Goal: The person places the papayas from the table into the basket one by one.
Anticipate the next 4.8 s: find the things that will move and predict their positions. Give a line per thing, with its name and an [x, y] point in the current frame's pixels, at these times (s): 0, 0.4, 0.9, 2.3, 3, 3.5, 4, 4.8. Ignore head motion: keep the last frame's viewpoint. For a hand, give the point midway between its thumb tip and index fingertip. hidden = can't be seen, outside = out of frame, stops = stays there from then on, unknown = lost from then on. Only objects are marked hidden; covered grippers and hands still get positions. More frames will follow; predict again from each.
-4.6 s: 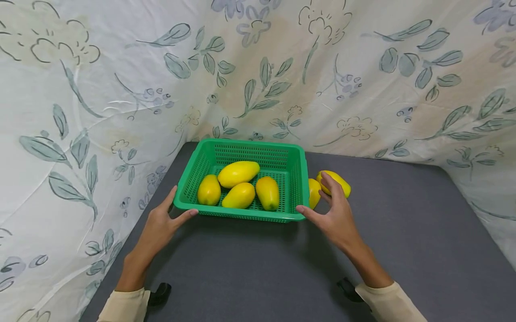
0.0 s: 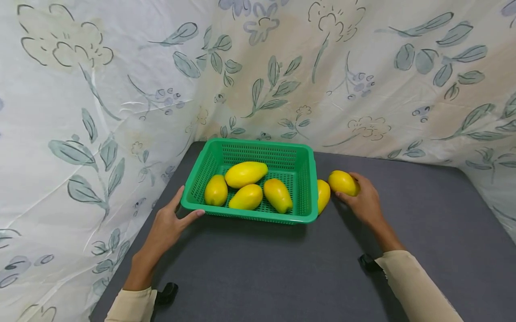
yellow papaya: [344, 183] [347, 180] [347, 176] [315, 172] [288, 198] stops
right hand: [346, 184] [350, 180] [349, 175] [318, 170] [317, 174] [321, 173] [327, 176] [334, 182]

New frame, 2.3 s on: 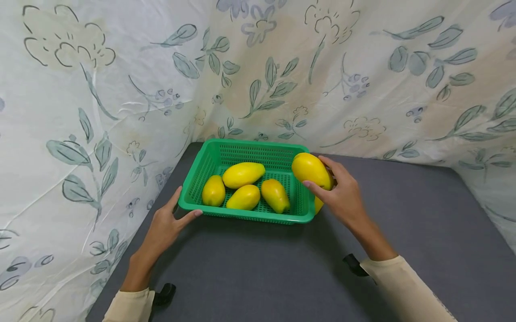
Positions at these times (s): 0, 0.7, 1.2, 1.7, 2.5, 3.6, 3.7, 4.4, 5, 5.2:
yellow papaya: [312, 172] [286, 198] stops
right hand: [315, 170] [314, 174] [318, 172] [324, 175] [331, 182] [322, 189] [320, 189] [314, 196] [314, 200] [315, 201]

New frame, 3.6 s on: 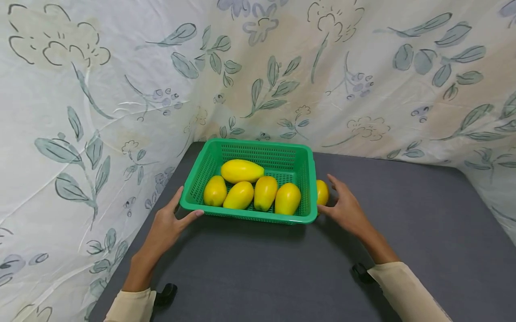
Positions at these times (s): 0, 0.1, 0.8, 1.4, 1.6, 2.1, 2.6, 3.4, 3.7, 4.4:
yellow papaya: [320, 194] [320, 194] [318, 195] [315, 198] [317, 199] [327, 194] [334, 188] [338, 178] [333, 174] [314, 172]
right hand: [324, 190] [322, 190] [316, 197] [316, 201] [317, 202] [329, 196] [337, 189] [341, 180] [336, 176] [318, 174]

